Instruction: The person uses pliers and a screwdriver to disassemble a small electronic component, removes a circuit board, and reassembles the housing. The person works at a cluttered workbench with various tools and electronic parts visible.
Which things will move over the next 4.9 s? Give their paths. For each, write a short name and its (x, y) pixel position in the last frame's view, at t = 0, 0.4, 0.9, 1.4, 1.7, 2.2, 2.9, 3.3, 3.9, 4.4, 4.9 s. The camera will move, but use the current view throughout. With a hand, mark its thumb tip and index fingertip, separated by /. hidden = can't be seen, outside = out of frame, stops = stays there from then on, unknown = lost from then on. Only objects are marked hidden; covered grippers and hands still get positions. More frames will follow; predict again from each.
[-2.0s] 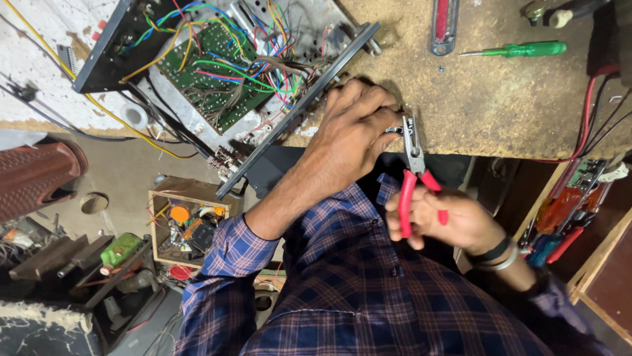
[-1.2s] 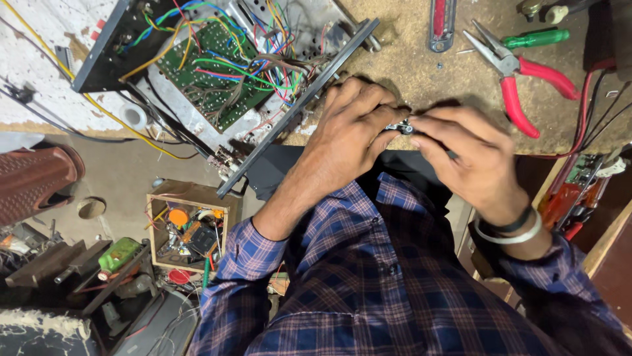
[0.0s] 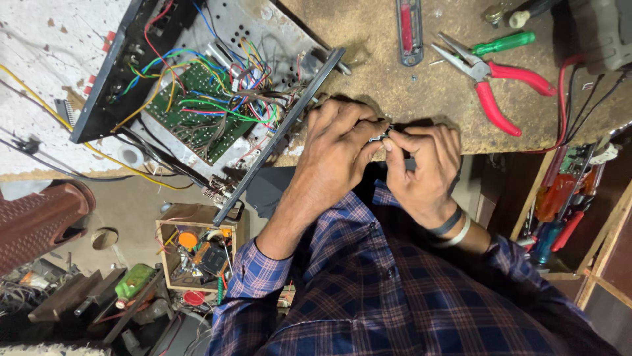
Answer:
large orange-handled screwdriver: (551, 204) (551, 204) (551, 204) (551, 204) (555, 212) outside (546, 139) (509, 101) (489, 113) (483, 125) (478, 123)
small metal electronic component: (381, 134) (386, 133) (397, 132) (412, 133) (408, 137) (424, 139) (395, 117) (391, 115) (398, 116) stops
left hand: (383, 151)/(384, 126) (384, 151)/(385, 126) (380, 145)/(384, 124) (395, 146)/(405, 123) (401, 152)/(409, 129) (421, 148)/(422, 127) (397, 132)/(394, 115) (396, 123)/(391, 104) (403, 123)/(397, 104) stops
right hand: (385, 136)/(396, 135) (387, 135)/(400, 136) (403, 145)/(421, 135) (412, 161)/(432, 140) (565, 223)/(569, 218) (576, 229)/(590, 226) (471, 154)/(483, 139) (443, 108)/(472, 93) (432, 113)/(452, 104) (431, 120)/(452, 102) (428, 125)/(444, 103)

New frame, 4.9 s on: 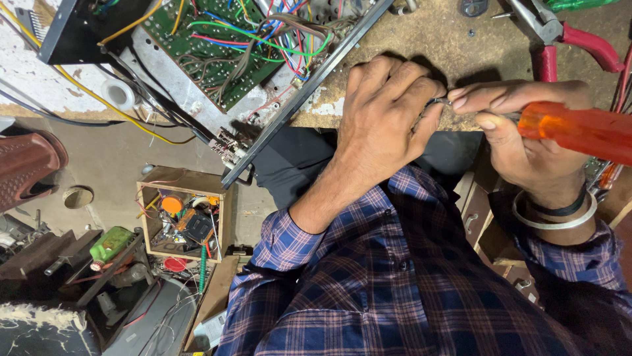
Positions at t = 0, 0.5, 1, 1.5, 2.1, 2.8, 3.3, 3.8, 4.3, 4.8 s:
large orange-handled screwdriver: (543, 122) (531, 127) (541, 101) (566, 44) (500, 34) stops
small metal electronic component: (437, 101) (440, 98) (442, 98) (440, 98) (443, 91) (449, 87) (440, 85) (437, 90) (439, 91) (438, 95)
left hand: (442, 110)/(437, 89) (443, 109)/(440, 86) (445, 109)/(438, 84) (449, 103)/(448, 83) (451, 110)/(445, 74) (451, 105)/(440, 75) (449, 102)/(433, 78) (446, 102)/(435, 78) (448, 105)/(437, 86) (448, 104)/(436, 89)
right hand: (478, 118)/(503, 95) (506, 127)/(482, 111) (463, 99)/(485, 91) (500, 82)/(509, 74) (460, 115)/(466, 89) (463, 109)/(475, 84) (455, 95)/(459, 80) (448, 91)/(457, 77) (454, 92)/(467, 86) (455, 91)/(466, 81)

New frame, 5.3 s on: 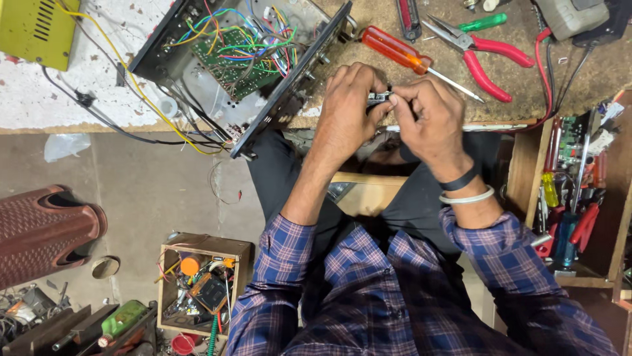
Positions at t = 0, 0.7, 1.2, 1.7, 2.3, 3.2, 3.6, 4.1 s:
red-handled needle-nose pliers: (471, 47) (471, 47) (471, 47) (471, 47) (471, 47) (427, 170) (418, 169) (418, 168)
small metal electronic component: (380, 96) (380, 95) (381, 92) (382, 94) (381, 95) (391, 107) (383, 114) (384, 119)
left hand: (390, 106)/(377, 87) (386, 105)/(379, 84) (387, 103)/(379, 81) (388, 105)/(380, 85) (390, 104)/(379, 84) (402, 121)/(386, 98) (391, 136)/(384, 106) (387, 146)/(379, 112)
right hand: (392, 95)/(398, 91) (393, 98)/(399, 90) (395, 96)/(398, 87) (396, 98)/(399, 89) (393, 92)/(402, 86) (427, 180)/(402, 204) (422, 193)/(409, 214) (424, 189)/(411, 215)

